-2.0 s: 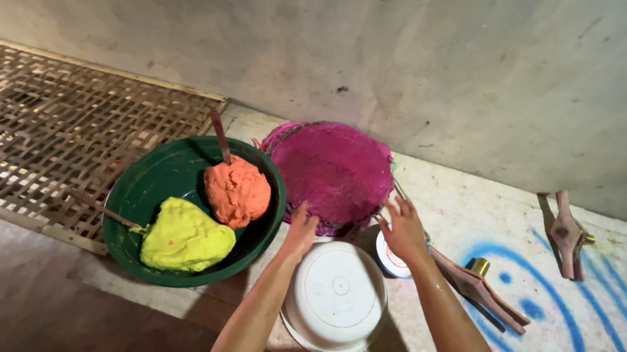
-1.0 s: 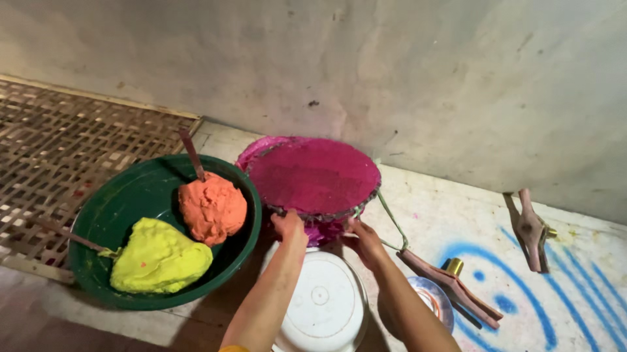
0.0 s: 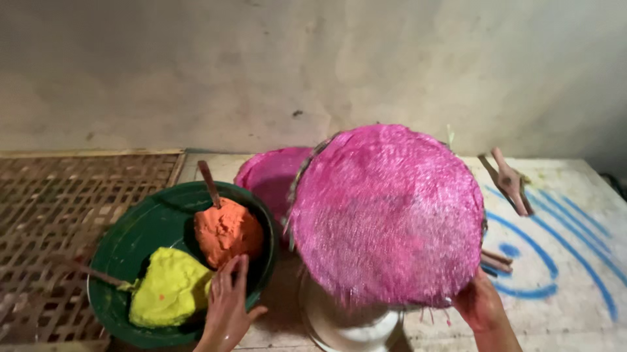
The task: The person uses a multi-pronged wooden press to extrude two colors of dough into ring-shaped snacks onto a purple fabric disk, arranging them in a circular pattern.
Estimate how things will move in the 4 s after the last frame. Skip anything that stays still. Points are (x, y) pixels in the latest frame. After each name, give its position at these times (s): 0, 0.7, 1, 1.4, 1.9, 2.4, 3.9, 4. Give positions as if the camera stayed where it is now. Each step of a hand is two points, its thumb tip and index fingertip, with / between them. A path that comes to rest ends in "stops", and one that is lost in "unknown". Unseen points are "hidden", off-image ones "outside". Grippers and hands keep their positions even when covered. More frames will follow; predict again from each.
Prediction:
round purple fabric disk with woven rim: (386, 215) (379, 228) (380, 259) (355, 296) (361, 294) (368, 286) (362, 274) (362, 274)
thin orange plastic ring: (448, 269) (448, 269) (448, 269) (448, 269) (457, 279) (369, 312) (327, 311) (327, 311)
wooden dough press with brass nozzle: (493, 262) (493, 262) (493, 262) (493, 262) (493, 262) (493, 262) (513, 235) (488, 291)
left hand: (263, 307)/(243, 253) (301, 273)/(292, 256) (316, 309)/(305, 292) (302, 334)/(290, 319) (309, 343)/(284, 334) (315, 344)/(302, 333) (382, 348)/(342, 332) (440, 346)/(406, 305)
right hand: (470, 267)/(455, 252) (419, 281)/(410, 269) (404, 332)/(382, 325) (478, 277)/(479, 270) (469, 266)/(466, 260) (379, 299)/(374, 290) (513, 266)/(494, 266) (501, 303)/(489, 303)

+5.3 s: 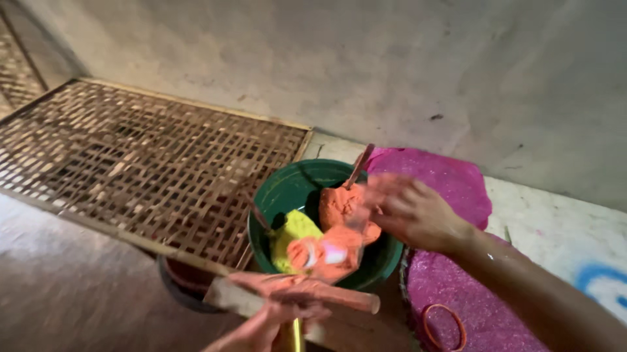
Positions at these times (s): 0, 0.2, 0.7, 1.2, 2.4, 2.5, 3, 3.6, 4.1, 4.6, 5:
wooden dough press with brass nozzle: (309, 284) (266, 288) (239, 214) (264, 202) (286, 229) (288, 222) (339, 220) (320, 228) (314, 222) (304, 202) (309, 201)
wooden spatula with orange dough on it: (359, 166) (359, 166) (359, 166) (384, 208) (379, 280) (388, 274) (411, 214) (409, 229) (413, 241) (344, 243) (349, 241)
lump of orange dough: (347, 210) (347, 210) (347, 210) (347, 210) (349, 249) (349, 248) (339, 257) stops
left hand: (272, 293)/(274, 283) (248, 289)/(248, 277) (252, 228)/(253, 223) (280, 212)/(274, 204) (304, 230)/(293, 223) (303, 226)/(296, 223) (341, 248)/(333, 217) (336, 251)/(329, 221) (325, 237)/(320, 213) (311, 214)/(301, 194) (317, 213)/(308, 191)
right hand: (379, 218)/(367, 209) (392, 189)/(392, 182) (393, 252)/(385, 239) (364, 241)/(362, 221) (398, 284)/(371, 280) (408, 277)/(387, 268) (382, 236)/(388, 235) (360, 249)/(357, 239) (357, 246)/(348, 231) (355, 263)/(344, 238) (356, 253)/(352, 235)

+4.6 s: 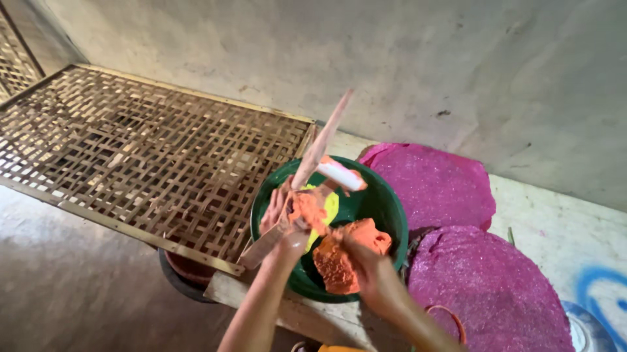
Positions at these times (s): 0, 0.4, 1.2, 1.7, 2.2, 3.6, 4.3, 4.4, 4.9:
wooden dough press with brass nozzle: (302, 196) (307, 195) (317, 236) (326, 238) (315, 208) (330, 202) (326, 209) (324, 209) (307, 216)
wooden spatula with orange dough on it: (343, 241) (347, 238) (434, 249) (415, 249) (350, 261) (390, 215) (389, 222) (383, 222) (406, 238)
left hand: (310, 209)/(299, 188) (315, 208)/(306, 184) (323, 261)/(318, 242) (337, 259)/(332, 244) (329, 219)/(323, 195) (339, 227)/(341, 219) (326, 234)/(335, 222) (325, 234)/(332, 224) (304, 239)/(310, 232)
right hand: (354, 262)/(343, 236) (355, 251)/(351, 232) (370, 264)/(354, 245) (359, 268)/(349, 249) (360, 278)/(356, 257) (389, 225)/(386, 216) (391, 233)/(380, 225) (388, 238)/(378, 228) (410, 246)/(398, 238)

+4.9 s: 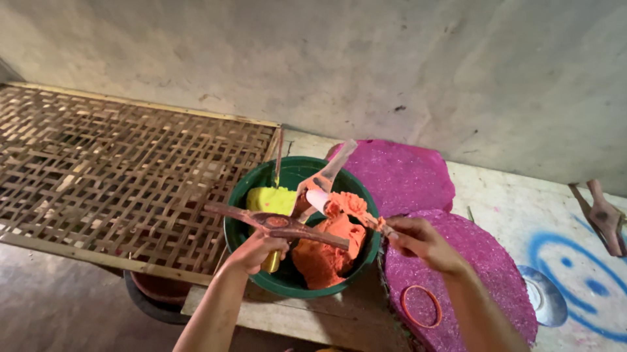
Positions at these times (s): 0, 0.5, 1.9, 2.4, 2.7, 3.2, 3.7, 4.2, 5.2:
wooden dough press with brass nozzle: (287, 221) (269, 222) outside (513, 328) (524, 291) (538, 291) (514, 293) (512, 289) (458, 290)
wooden spatula with orange dough on it: (384, 229) (360, 233) (362, 248) (362, 248) (362, 248) (362, 248) (362, 248) (305, 288) (302, 284)
left hand: (287, 245)/(292, 237) (276, 248)/(282, 234) (524, 349)/outside (526, 346)/(517, 323) (402, 294)/(387, 263) (436, 333)/(410, 285) (436, 285)/(403, 249) (375, 270)/(344, 244) (375, 258)/(387, 253)
right hand: (389, 236)/(377, 230) (365, 247)/(362, 235) outside outside/(504, 314) outside/(518, 319) outside/(521, 313) (571, 339)/(509, 314) (581, 322)/(511, 317) (494, 294)/(497, 336)

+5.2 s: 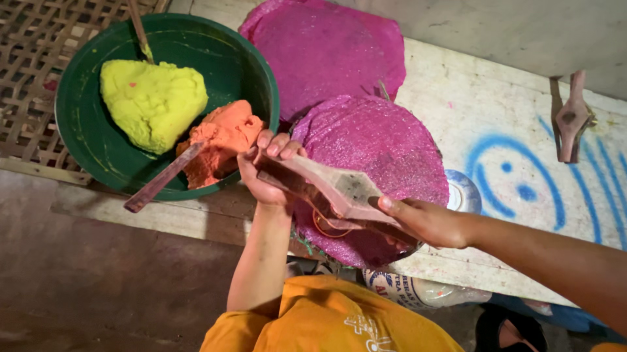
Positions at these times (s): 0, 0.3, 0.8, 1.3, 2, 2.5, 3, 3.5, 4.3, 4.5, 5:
round purple fabric disk with woven rim: (368, 179) (368, 179) (368, 179) (368, 179) (368, 179) (368, 179) (368, 179) (368, 179) (368, 179) (368, 179) (369, 200)
thin orange plastic ring: (333, 216) (333, 216) (333, 216) (330, 220) (326, 180) (322, 180) (322, 180) (322, 180) (325, 182) (332, 167) (336, 176)
wooden dough press with brass nozzle: (345, 194) (356, 195) (343, 192) (425, 182) (453, 173) (349, 160) (339, 163) (322, 159) (460, 179) (473, 179) (475, 191)
left hand: (246, 154)/(263, 148) (275, 151)/(286, 154) (244, 142)/(270, 144) (343, 218)/(321, 165) (336, 196)/(318, 140) (249, 105)/(281, 115) (258, 118)/(277, 131) (242, 108)/(259, 122) (314, 206)/(324, 155) (324, 191)/(327, 143) (286, 186)/(305, 156)
right hand: (385, 199)/(385, 238) (392, 200)/(405, 243) (376, 204)/(375, 230) (469, 195)/(434, 218) (499, 204)/(433, 207) (385, 164)/(390, 202) (367, 168)/(375, 193) (349, 168)/(362, 195) (496, 210)/(438, 212) (506, 214)/(445, 213) (504, 231)/(445, 227)

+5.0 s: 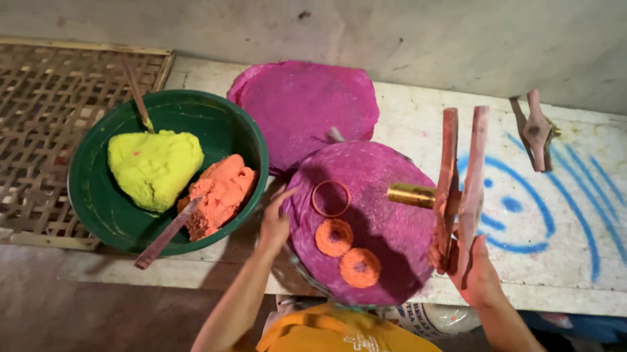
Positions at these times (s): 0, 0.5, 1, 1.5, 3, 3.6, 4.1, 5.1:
thin orange plastic ring: (331, 198) (331, 198) (331, 198) (331, 198) (329, 202) (341, 168) stops
wooden dough press with brass nozzle: (457, 200) (402, 193) (341, 182) (338, 188) (440, 189) (457, 201) (413, 327) (79, 234)
left hand: (284, 218)/(298, 187) (317, 226)/(321, 211) (258, 142)/(285, 153) (262, 157)/(285, 168) (330, 224)/(323, 180) (384, 211)/(384, 147) (388, 350)/(396, 331) (67, 262)/(107, 248)
right hand: (489, 234)/(436, 238) (439, 214)/(408, 232) (371, 183)/(381, 213) (365, 187)/(379, 213) (469, 221)/(435, 234) (464, 246)/(448, 244) (456, 350)/(454, 300) (61, 134)/outside

